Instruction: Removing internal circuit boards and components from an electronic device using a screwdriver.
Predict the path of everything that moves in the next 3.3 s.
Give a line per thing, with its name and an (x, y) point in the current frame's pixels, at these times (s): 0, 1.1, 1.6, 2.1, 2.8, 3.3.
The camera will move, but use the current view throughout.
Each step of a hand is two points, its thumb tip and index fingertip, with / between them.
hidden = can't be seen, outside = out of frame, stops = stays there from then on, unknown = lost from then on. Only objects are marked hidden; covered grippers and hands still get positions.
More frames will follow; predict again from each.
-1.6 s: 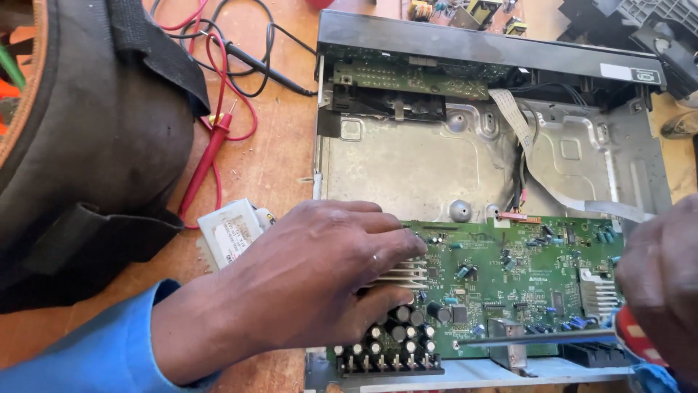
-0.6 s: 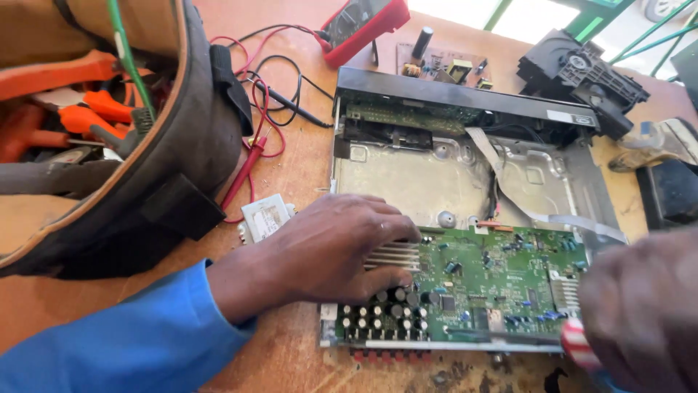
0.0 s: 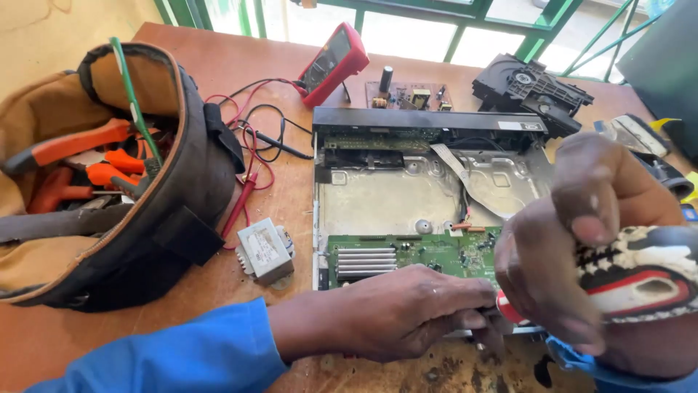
stars-and-stripes screwdriver: (578, 286) (566, 247) (558, 223) (484, 195) (405, 173) (439, 182)
left hand: (480, 321)/(506, 312) (490, 326)/(487, 310) (494, 323)/(496, 285) (480, 279)/(464, 264) (454, 238)/(436, 237) (445, 240)/(437, 242)
right hand: (631, 253)/(600, 240) (572, 277)/(543, 211) (523, 253)/(526, 167) (581, 184)/(504, 109) (455, 303)/(441, 304) (455, 343)/(466, 325)

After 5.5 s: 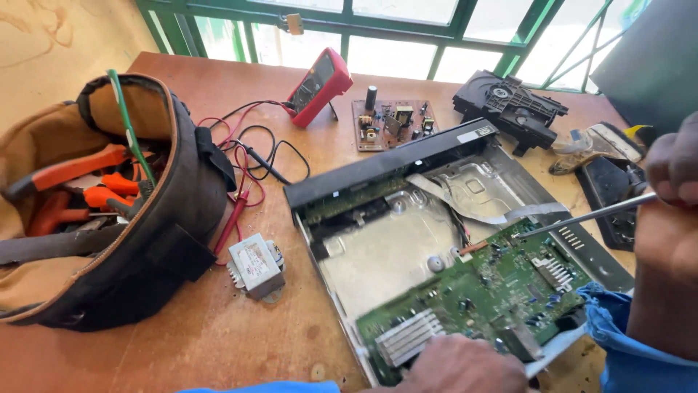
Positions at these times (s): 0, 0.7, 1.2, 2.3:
stars-and-stripes screwdriver: (654, 196) (693, 157) (613, 161) (637, 86)
open metal player chassis: (447, 257) (453, 282) stops
large green circuit board: (480, 306) (516, 327) (536, 320) (536, 320)
small brown power supply board: (393, 123) (393, 123) (401, 121) (526, 137)
left hand: outside (390, 202)/(355, 213) (386, 123)/(396, 117) (504, 121)/(506, 123)
right hand: outside outside outside/(616, 123) (577, 160)/(623, 114)

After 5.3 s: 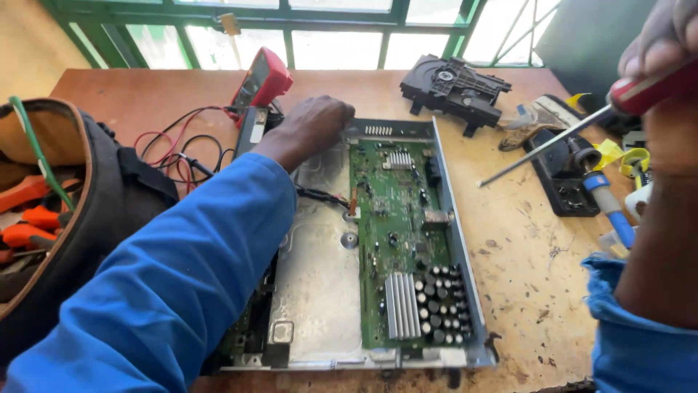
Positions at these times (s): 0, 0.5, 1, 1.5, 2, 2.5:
stars-and-stripes screwdriver: (622, 100) (479, 161) (473, 145) (450, 139) (394, 145) (447, 142)
left hand: (339, 120)/(340, 133) (379, 211)/(394, 189) (393, 245)/(394, 237) (389, 162)/(380, 188) (373, 141)/(376, 173) (393, 195)/(390, 209)
right hand: (623, 54)/(602, 62) (542, 59)/(489, 82) (527, 75)/(512, 68) (407, 138)/(423, 113) (376, 153)/(381, 138) (437, 162)/(440, 147)

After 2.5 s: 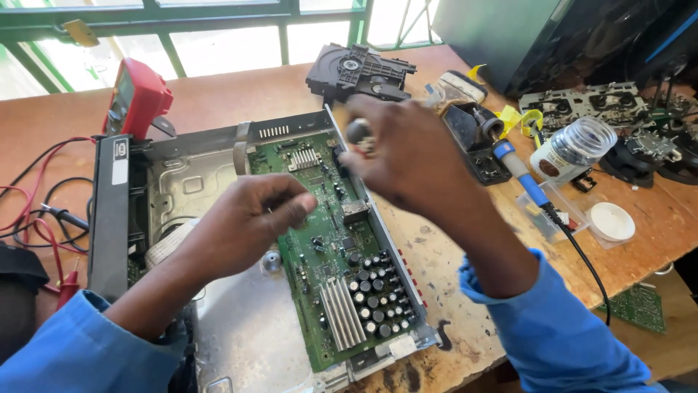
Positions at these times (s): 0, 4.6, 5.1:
open metal player chassis: (267, 257) (309, 268) (294, 212)
large green circuit board: (327, 240) (380, 252) (334, 245)
left hand: (312, 203)/(314, 218) (348, 356)/(359, 352) (221, 316)/(287, 278)

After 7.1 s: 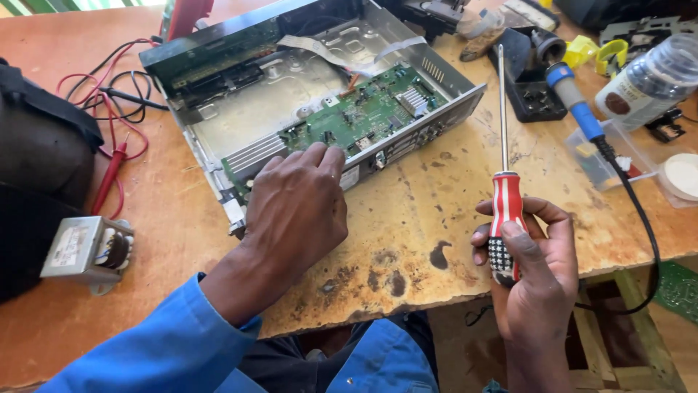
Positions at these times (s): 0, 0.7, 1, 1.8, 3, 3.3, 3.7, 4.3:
stars-and-stripes screwdriver: (506, 183) (502, 182) (500, 181) (487, 180) (484, 177) (492, 180) (436, 150) (392, 151)
open metal player chassis: (311, 104) (302, 120) (302, 116) (302, 116) (302, 116) (302, 116) (302, 116) (308, 127)
large green circuit board: (338, 129) (322, 153) (317, 149) (317, 149) (299, 153) (286, 137) (275, 144) (243, 92)
left hand: (325, 184)/(332, 181) (284, 227)/(276, 206) (383, 201)/(367, 171) (351, 151)/(335, 125) (332, 142)/(300, 123) (321, 110)/(293, 102) (296, 120)/(256, 128) (274, 54)/(255, 86)
right hand: (510, 224)/(520, 206) (506, 227)/(519, 205) (502, 223)/(514, 204) (496, 223)/(506, 203) (484, 214)/(503, 200) (478, 214)/(500, 195) (400, 200)/(423, 163) (368, 191)/(403, 154)

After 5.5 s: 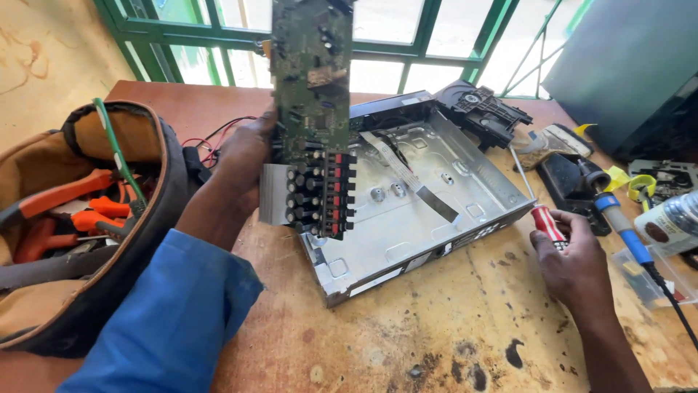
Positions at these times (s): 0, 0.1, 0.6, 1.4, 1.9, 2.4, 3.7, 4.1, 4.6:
stars-and-stripes screwdriver: (540, 213) (537, 214) (526, 219) stops
open metal player chassis: (404, 191) (409, 191) (404, 193) (404, 193) (404, 193) (404, 193) (394, 181) (402, 165) (415, 163)
large green circuit board: (312, 109) (321, 114) (328, 122) (301, 121) (286, 113) (271, 101) (211, 79) (216, 79) (227, 85)
black disc drive mechanism: (483, 110) (483, 110) (483, 110) (480, 108) (488, 74) (392, 168) (372, 145) stops
left hand: (277, 101)/(299, 120) (285, 108)/(303, 126) (289, 116)/(302, 131) (262, 102)/(290, 114) (248, 102)/(276, 113) (231, 101)/(264, 104) (192, 93)/(223, 94) (188, 101)/(222, 89) (191, 105)/(220, 90)
right hand: (540, 231)/(553, 213) (529, 229)/(545, 211) (512, 131)/(520, 136) (485, 114)/(489, 127) (519, 90)/(506, 98) (426, 186)/(445, 175) (411, 234)/(433, 252) (452, 188)/(459, 192) (477, 155)/(485, 138)

